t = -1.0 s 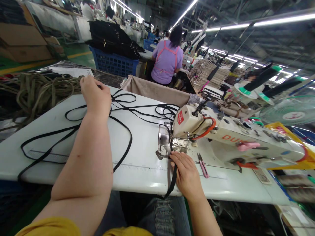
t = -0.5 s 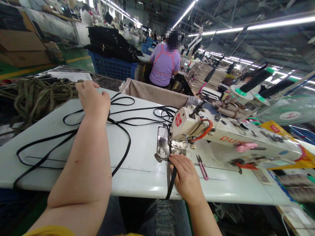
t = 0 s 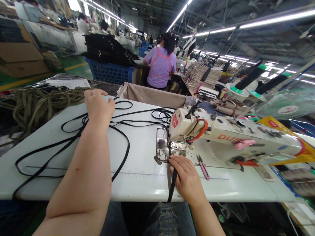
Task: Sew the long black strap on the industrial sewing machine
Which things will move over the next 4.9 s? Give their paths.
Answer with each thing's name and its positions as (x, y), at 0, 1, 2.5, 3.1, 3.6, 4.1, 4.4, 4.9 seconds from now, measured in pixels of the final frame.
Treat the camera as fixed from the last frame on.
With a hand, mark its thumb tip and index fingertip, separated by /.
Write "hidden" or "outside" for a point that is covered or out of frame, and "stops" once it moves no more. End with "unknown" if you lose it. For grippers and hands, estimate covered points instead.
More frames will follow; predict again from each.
long black strap: (113, 125) (110, 125) (108, 132) (119, 135) (113, 132) (116, 132) (121, 133) (122, 134)
left hand: (109, 99)/(108, 95) (188, 201)/(181, 200) (203, 233)/outside outside (183, 168)/(188, 164) (191, 175)/(189, 173) (199, 183)/(198, 183) (196, 189)/(195, 188)
right hand: (172, 167)/(167, 160) (175, 168)/(171, 162) (191, 187)/(182, 180) (196, 212)/(187, 197) (246, 213)/(226, 199) (252, 198)/(226, 189) (248, 196)/(223, 189) (242, 196)/(219, 191)

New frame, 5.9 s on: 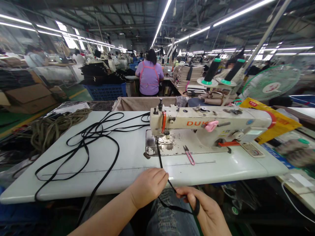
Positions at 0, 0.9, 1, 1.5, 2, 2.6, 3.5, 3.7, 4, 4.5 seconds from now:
left hand: (166, 180)/(169, 175) (161, 166)/(164, 163) (161, 164)/(163, 161) (159, 156)/(161, 154) (159, 155)/(161, 151) (159, 155)/(161, 152) (152, 152)/(158, 150) (148, 149)/(155, 149) (147, 149)/(154, 149) (159, 170)/(158, 165)
right hand: (187, 195)/(179, 192) (173, 191)/(167, 184) (173, 190)/(166, 183) (172, 185)/(164, 177) (168, 176)/(160, 169) (166, 170)/(157, 161) (159, 160)/(155, 156) (158, 159)/(154, 153) stops

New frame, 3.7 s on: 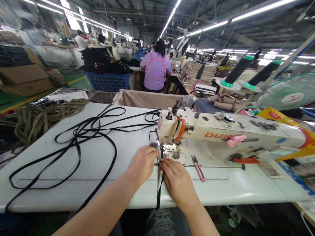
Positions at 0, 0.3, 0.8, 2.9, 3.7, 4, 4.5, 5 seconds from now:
long black strap: (97, 132) (96, 132) (98, 133) (86, 131) (87, 132) (88, 131) (88, 133) (90, 134)
left hand: (151, 156)/(160, 158) (150, 157)/(158, 158) (165, 189)/(162, 180) outside (149, 229)/(154, 227) (141, 183)/(148, 181) (128, 168)/(136, 167) (127, 168)/(134, 169)

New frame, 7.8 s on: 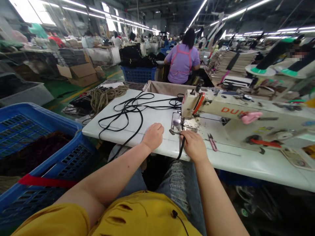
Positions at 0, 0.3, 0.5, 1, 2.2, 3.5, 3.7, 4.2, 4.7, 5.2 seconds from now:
left hand: (160, 132)/(163, 134) (160, 132)/(162, 134) (160, 132)/(162, 135) (161, 133)/(163, 136) (164, 128)/(170, 126) (182, 115)/(181, 111) (180, 111)/(181, 110) (172, 93)/(171, 97) (162, 89)/(160, 92) (151, 85)/(149, 89)

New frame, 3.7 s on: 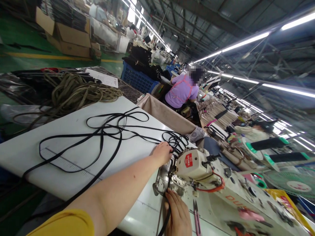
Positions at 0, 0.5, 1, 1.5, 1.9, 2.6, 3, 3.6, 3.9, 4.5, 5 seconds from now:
long black strap: (120, 128) (122, 129) (122, 129) (123, 130) (138, 135) (137, 134) (122, 130) stops
left hand: (171, 153)/(171, 152) (173, 135)/(168, 136) (163, 123)/(159, 124) (153, 114)/(148, 116) (143, 105)/(140, 108) (134, 102)/(131, 103) (170, 157)/(172, 152) (161, 132)/(160, 134) (157, 125)/(157, 128) (151, 114)/(149, 117) (144, 108)/(145, 111)

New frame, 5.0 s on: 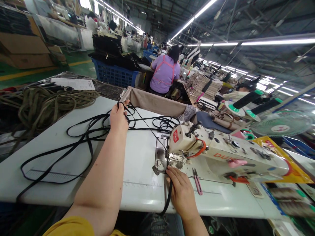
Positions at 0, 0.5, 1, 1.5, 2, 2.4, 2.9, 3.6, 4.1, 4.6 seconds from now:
long black strap: (106, 128) (125, 128) (108, 129) (108, 130) (107, 130) (108, 129) (110, 128) (125, 125) (109, 129) (108, 128)
left hand: (122, 101)/(123, 104) (107, 99)/(109, 99) (152, 121)/(152, 116) (158, 131)/(159, 130) (147, 118)/(147, 120) (140, 113)/(139, 114) (130, 105)/(131, 107) (107, 102)/(109, 103) (161, 139)/(163, 132) (161, 138)/(158, 132)

